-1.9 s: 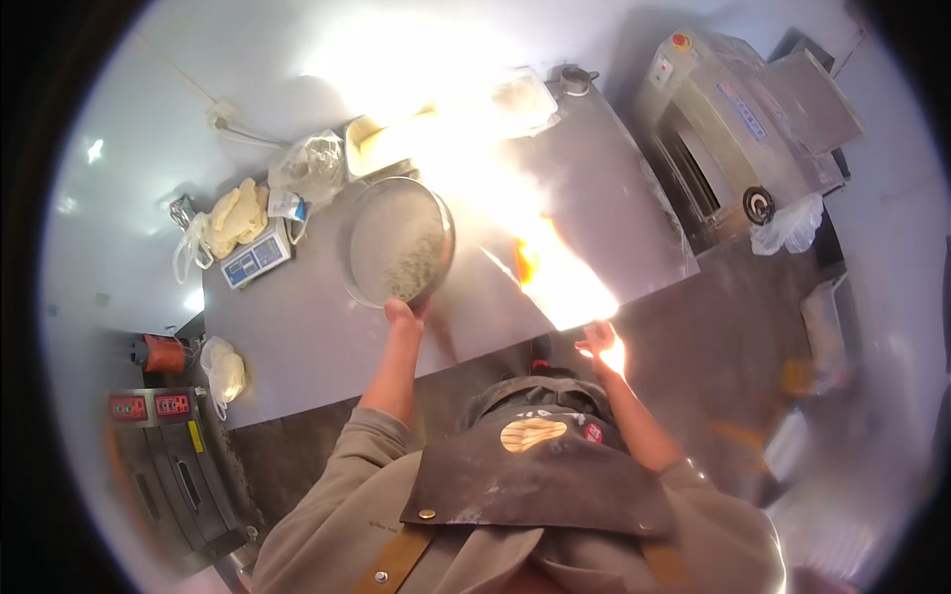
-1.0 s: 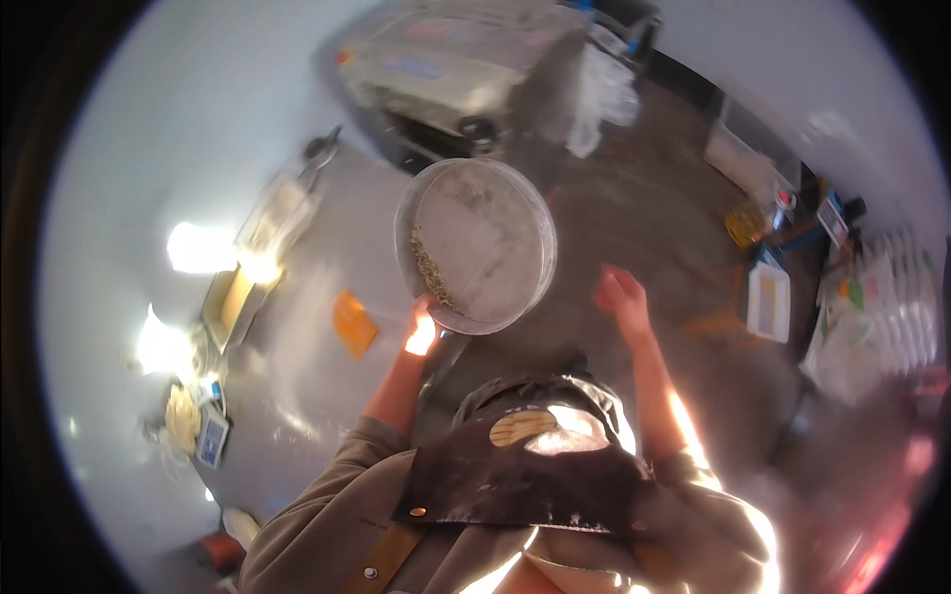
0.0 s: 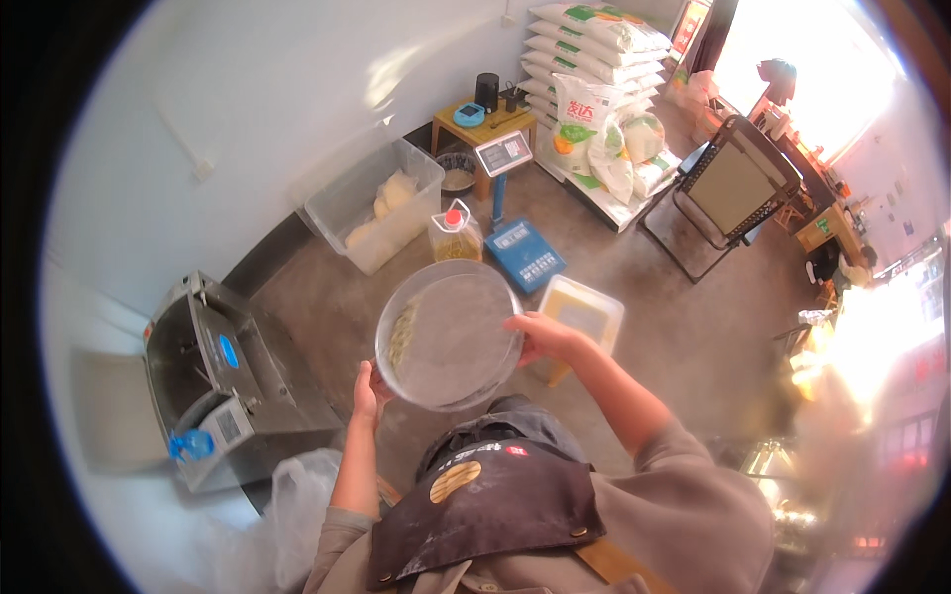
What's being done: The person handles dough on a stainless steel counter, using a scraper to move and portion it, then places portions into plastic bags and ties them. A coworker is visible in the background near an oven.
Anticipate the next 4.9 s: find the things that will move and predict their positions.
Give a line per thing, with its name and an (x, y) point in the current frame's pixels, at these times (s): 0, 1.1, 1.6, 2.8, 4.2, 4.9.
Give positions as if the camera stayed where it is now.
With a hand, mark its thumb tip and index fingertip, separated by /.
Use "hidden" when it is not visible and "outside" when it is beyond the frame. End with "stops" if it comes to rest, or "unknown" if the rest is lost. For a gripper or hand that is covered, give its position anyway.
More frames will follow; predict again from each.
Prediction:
round metal flour sieve: (449, 336) (442, 161) (453, 151) (445, 145) hidden hidden
left hand: (366, 362)/(387, 358) (286, 275)/(290, 282) (277, 258)/(284, 267) (306, 259)/(309, 257) (474, 290)/(472, 294) (673, 459)/(668, 458)
right hand: (505, 323)/(503, 330) (441, 150)/(441, 167) (465, 138)/(461, 148) (430, 186)/(425, 202) (477, 472)/(474, 470) (453, 487)/(457, 483)

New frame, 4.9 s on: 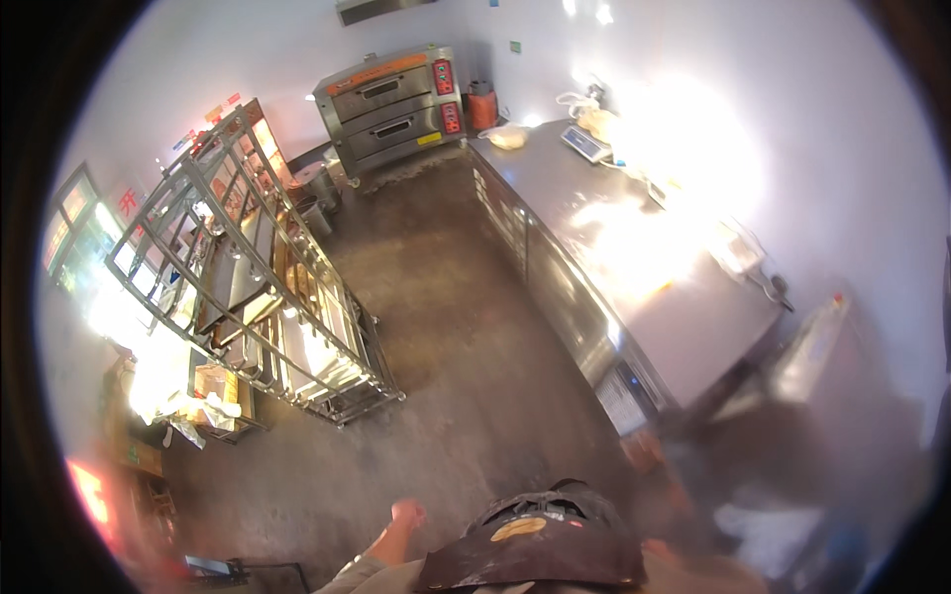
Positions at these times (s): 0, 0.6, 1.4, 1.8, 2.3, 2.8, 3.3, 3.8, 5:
orange plastic dough scraper: (658, 278) (658, 278) (656, 283) (660, 279) (670, 286) (671, 249) (714, 276) (707, 273) (697, 284)
left hand: (419, 501)/(422, 502) (439, 388)/(443, 397) (478, 223)/(476, 227) (531, 204)/(531, 207) (563, 218)/(565, 206) (593, 234)/(597, 213) (609, 228)/(620, 210) (644, 235)/(657, 222) (666, 235)/(666, 234)
right hand: (641, 542)/(636, 545) (644, 286)/(647, 296) (656, 283)/(661, 286) (641, 293)/(652, 289) (653, 303)/(662, 306) (664, 273)/(671, 270) (707, 295)/(713, 295) (701, 294)/(708, 293) (683, 301)/(695, 298)

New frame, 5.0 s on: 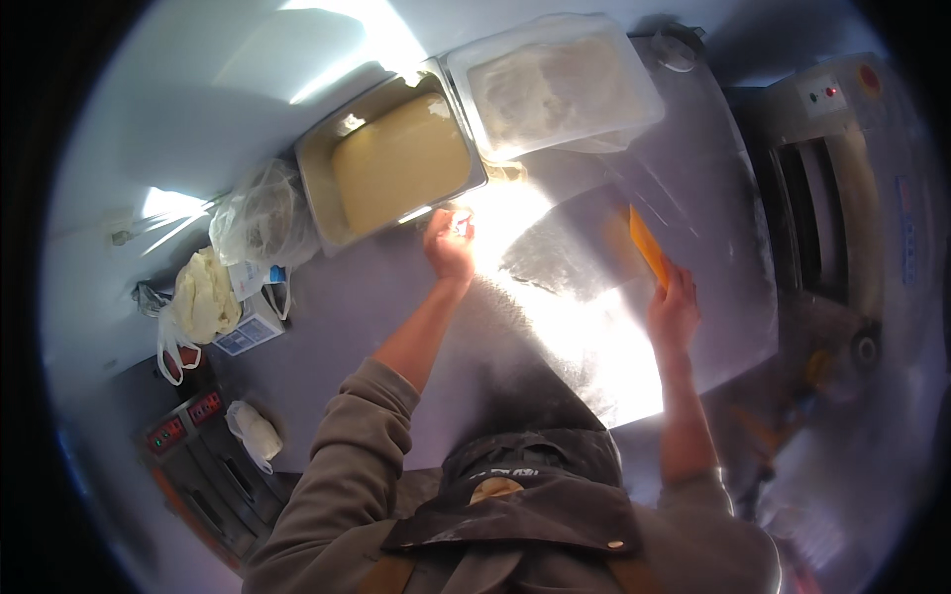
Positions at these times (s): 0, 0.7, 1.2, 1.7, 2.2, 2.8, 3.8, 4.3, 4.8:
orange plastic dough scraper: (648, 247) (675, 295) (662, 319) (666, 325) (655, 329) (708, 292) (530, 328) (575, 368) (430, 442)
left hand: (470, 220)/(465, 218) (595, 157)/(594, 155) (592, 146)/(593, 145) (627, 139)/(633, 133) (642, 186)/(637, 138) (495, 280)/(484, 238) (437, 326)/(398, 300) (378, 360)/(360, 330) (366, 434)/(364, 423)
right hand: (663, 285)/(666, 257) (670, 320)/(668, 314) (656, 344)/(651, 336) (659, 349)/(657, 339) (649, 355)/(646, 344) (703, 327)/(719, 308) (551, 371)/(561, 341) (584, 400)/(598, 378) (465, 459)/(445, 440)

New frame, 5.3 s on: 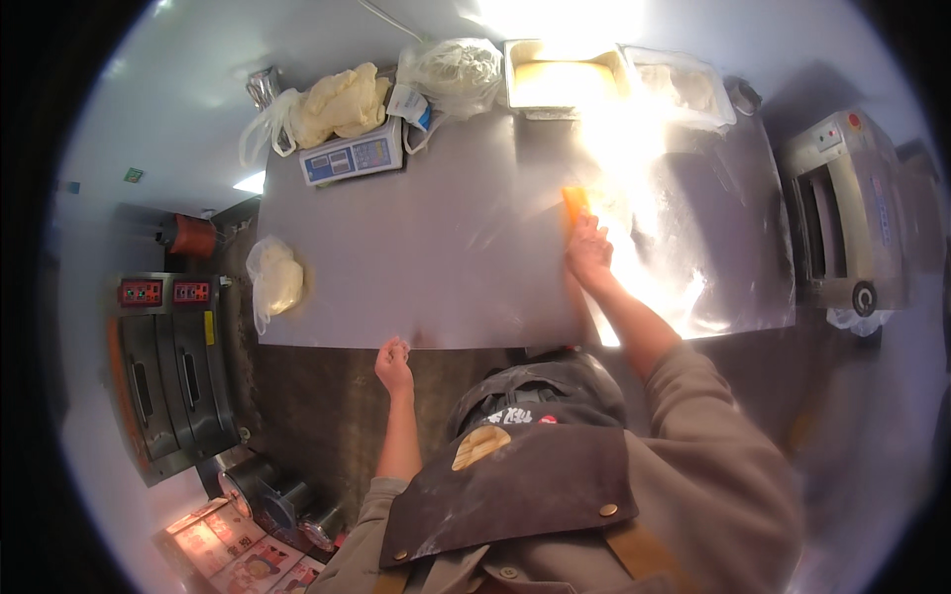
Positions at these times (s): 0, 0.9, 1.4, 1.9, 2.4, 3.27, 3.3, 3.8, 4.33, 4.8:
orange plastic dough scraper: (576, 209) (543, 217) (586, 242) (716, 312) (639, 227) (667, 155) (661, 154) (614, 131) (585, 131) (602, 188)
left hand: (398, 344)/(398, 337) (420, 342)/(420, 335) (438, 331)/(438, 324) (456, 326)/(439, 317) (497, 296)/(464, 276) (505, 305)/(470, 288) stops
right hand: (573, 244)/(578, 215) (575, 250)/(564, 220) (625, 258)/(594, 239) (708, 302)/(703, 306) (663, 239)/(650, 230) (684, 177)/(682, 172) (675, 178)/(673, 172) (639, 166)/(629, 153) (599, 133)/(595, 134) (637, 195)/(621, 185)

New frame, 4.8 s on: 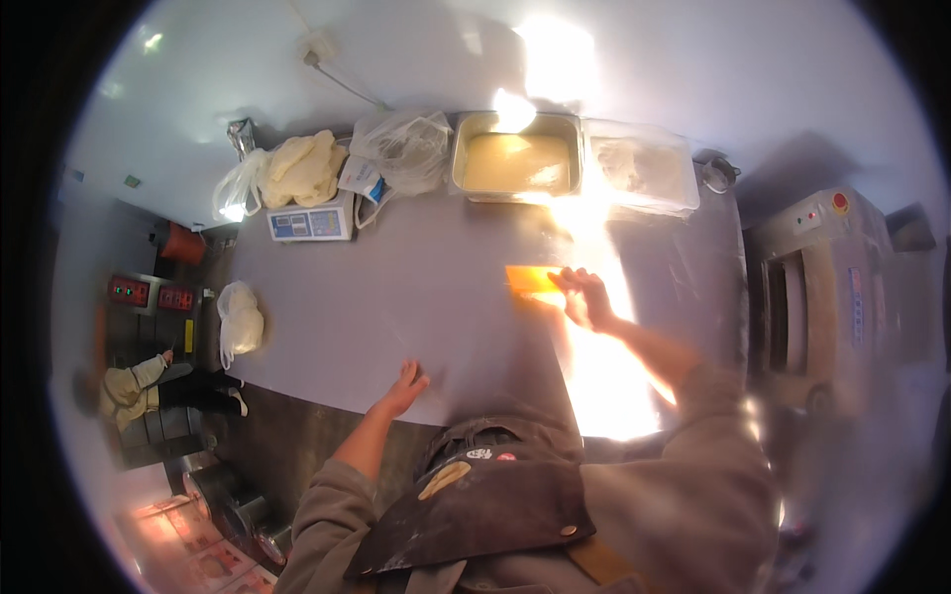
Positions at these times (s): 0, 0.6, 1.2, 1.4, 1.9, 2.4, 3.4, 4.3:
orange plastic dough scraper: (535, 279) (577, 274) (584, 335) (553, 304) (552, 295) (600, 271) (612, 298) (638, 196)
right hand: (570, 288)/(555, 277) (585, 308)/(581, 294) (586, 352)/(591, 339) (554, 330)/(559, 317) (539, 316)/(542, 309) (603, 292)/(604, 279) (613, 318)/(621, 308) (650, 193)/(645, 194)

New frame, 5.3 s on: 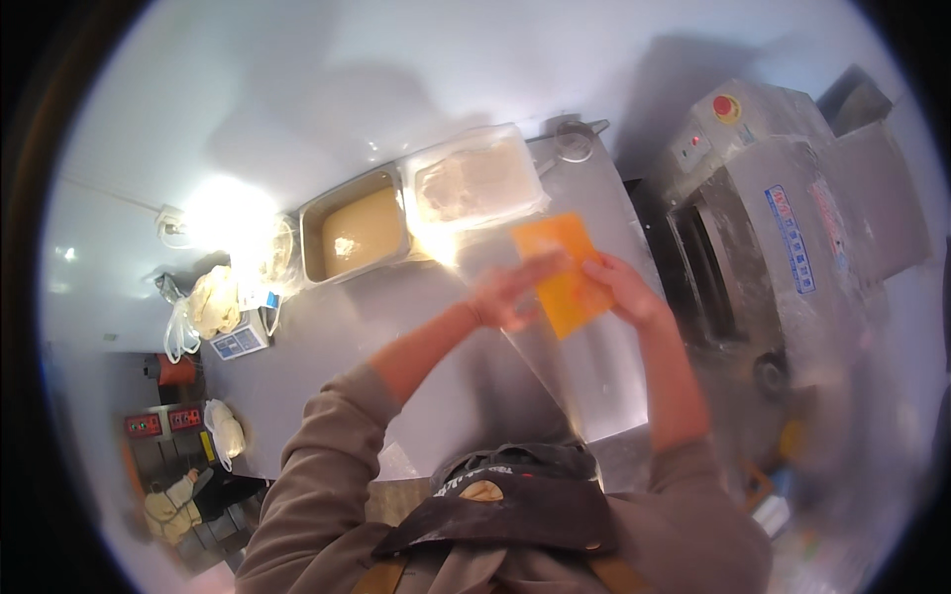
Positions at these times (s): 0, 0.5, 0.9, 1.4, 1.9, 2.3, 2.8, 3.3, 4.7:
orange plastic dough scraper: (562, 273) (589, 272) (564, 259) (554, 218) (550, 228) stops
dough lump in a clear plastic bag: (226, 432) (226, 432) (226, 432) (226, 432) (226, 432) (226, 432) (236, 426) (239, 426) (353, 439)
left hand: (531, 308)/(551, 258) (474, 278)/(471, 252) (471, 365)/(437, 325) (476, 360)/(439, 314) (436, 373)/(418, 344) (281, 435)/(273, 429) (232, 419)/(225, 422) (239, 419)/(234, 420) (350, 437)/(358, 409)
right hand: (585, 259)/(569, 260) (600, 279)/(603, 270) (573, 279)/(569, 261) (541, 265)/(551, 242) (552, 286)/(549, 273) (547, 322)/(547, 306) (523, 380)/(526, 368) (476, 416)/(485, 405) (380, 426)/(388, 407)

